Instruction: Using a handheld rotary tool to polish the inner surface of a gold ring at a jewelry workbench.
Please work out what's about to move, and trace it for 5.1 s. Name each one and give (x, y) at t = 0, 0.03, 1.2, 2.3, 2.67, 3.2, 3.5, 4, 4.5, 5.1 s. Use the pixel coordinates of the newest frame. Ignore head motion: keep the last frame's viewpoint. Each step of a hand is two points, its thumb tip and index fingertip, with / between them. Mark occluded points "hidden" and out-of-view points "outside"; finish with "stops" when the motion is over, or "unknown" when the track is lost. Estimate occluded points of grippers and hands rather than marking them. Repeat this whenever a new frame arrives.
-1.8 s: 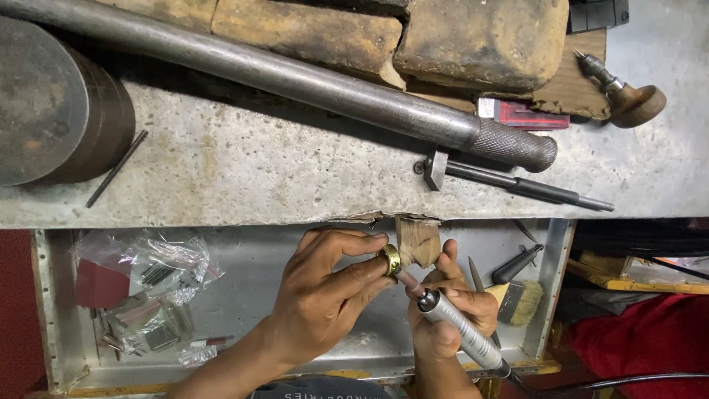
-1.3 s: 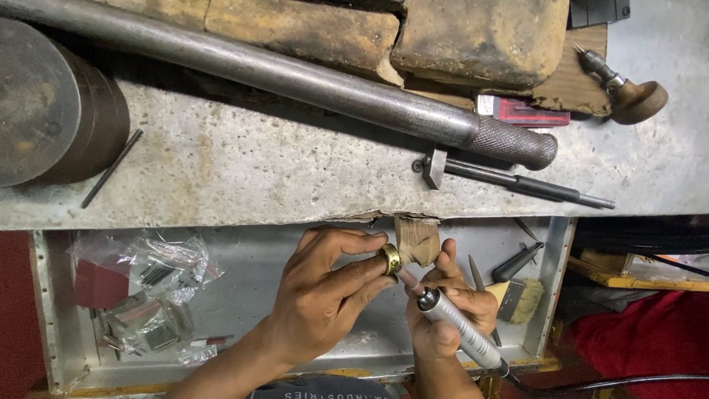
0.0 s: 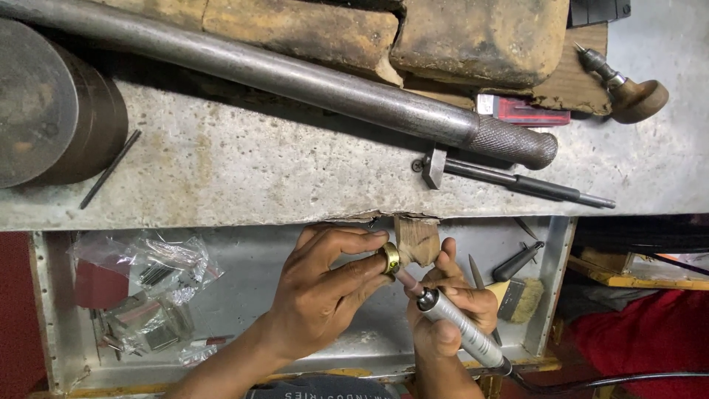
right hand: (445, 329)/(449, 301) (447, 330)/(450, 301) (447, 329)/(449, 297) (467, 329)/(468, 301) (458, 330)/(462, 302) (453, 331)/(456, 302) stops

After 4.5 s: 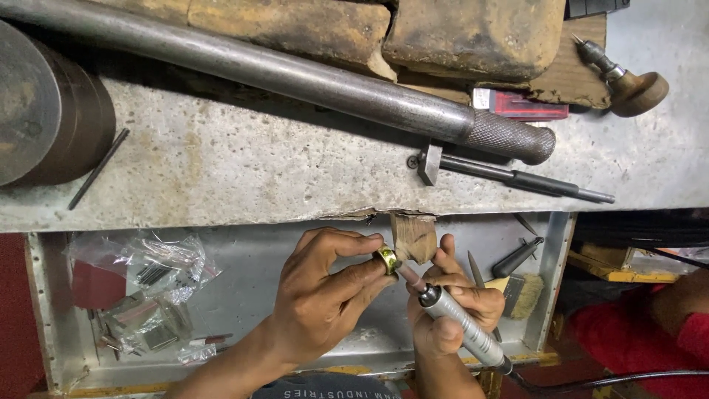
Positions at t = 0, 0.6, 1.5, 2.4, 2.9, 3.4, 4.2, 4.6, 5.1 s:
gold ring: (389, 260) (388, 259) (381, 273) stops
left hand: (390, 279)/(384, 263) (389, 277)/(386, 260) (385, 271)/(383, 261) stops

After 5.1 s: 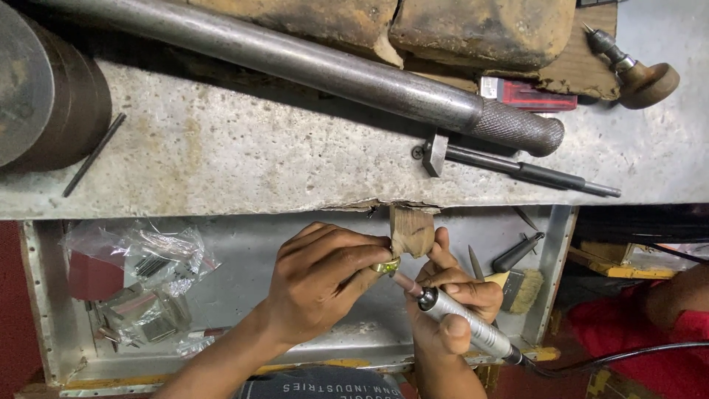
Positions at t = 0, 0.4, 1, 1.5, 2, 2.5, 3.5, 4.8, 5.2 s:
gold ring: (385, 266) (386, 266) (386, 266) (386, 266) (386, 265) (371, 270) (372, 270) (379, 271) (379, 270)
left hand: (387, 261)/(388, 255) (385, 259)/(388, 254) (384, 257)/(387, 256) (384, 259)/(387, 255) (385, 261)/(388, 256) (376, 290)/(368, 272) (374, 268)/(372, 259) (373, 257)/(383, 254) (374, 254)/(381, 255)
right hand: (453, 323)/(451, 297) (454, 322)/(452, 298) (453, 325)/(449, 298) (452, 328)/(448, 298) (453, 327)/(449, 299) (466, 332)/(460, 299) (446, 334)/(450, 304) (444, 323)/(444, 295) (443, 324)/(443, 295)

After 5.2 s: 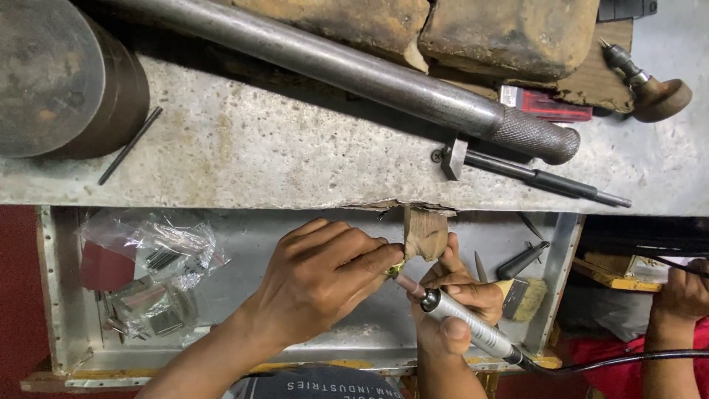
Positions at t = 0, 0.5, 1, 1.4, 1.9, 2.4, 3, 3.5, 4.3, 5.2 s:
gold ring: (394, 269) (396, 269) (386, 265) (398, 252) stops
left hand: (389, 253)/(398, 255) (389, 255)/(399, 256) (396, 278)/(380, 267) (394, 275)/(397, 253) stops

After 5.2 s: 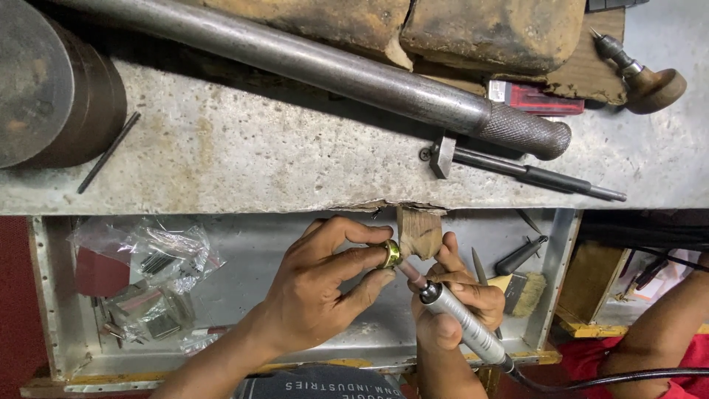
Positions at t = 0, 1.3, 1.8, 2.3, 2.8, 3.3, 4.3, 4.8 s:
right hand: (446, 326)/(454, 296) (446, 326)/(455, 294) (443, 329)/(450, 292) (446, 328)/(453, 295) (461, 324)/(461, 293) (454, 320)/(459, 291) (461, 322)/(464, 292) (453, 329)/(455, 296)

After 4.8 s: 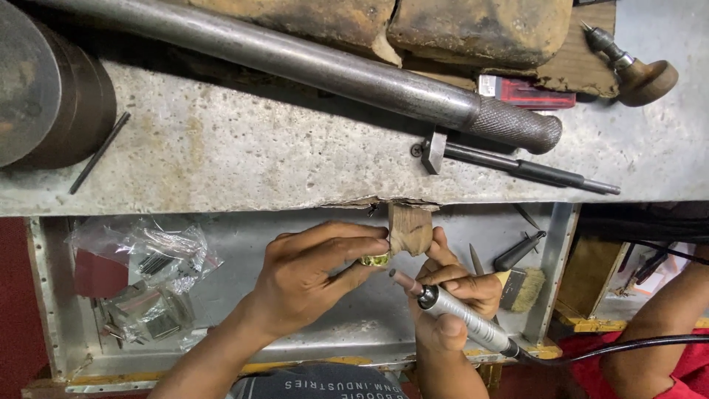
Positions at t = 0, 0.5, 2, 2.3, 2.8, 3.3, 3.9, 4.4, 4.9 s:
left hand: (379, 263)/(383, 245) (381, 263)/(383, 249) (387, 282)/(371, 243) (383, 274)/(381, 250) (382, 274)/(380, 253) (381, 275)/(378, 253) (381, 272)/(378, 251) (378, 271)/(376, 245) (370, 268)/(370, 251)

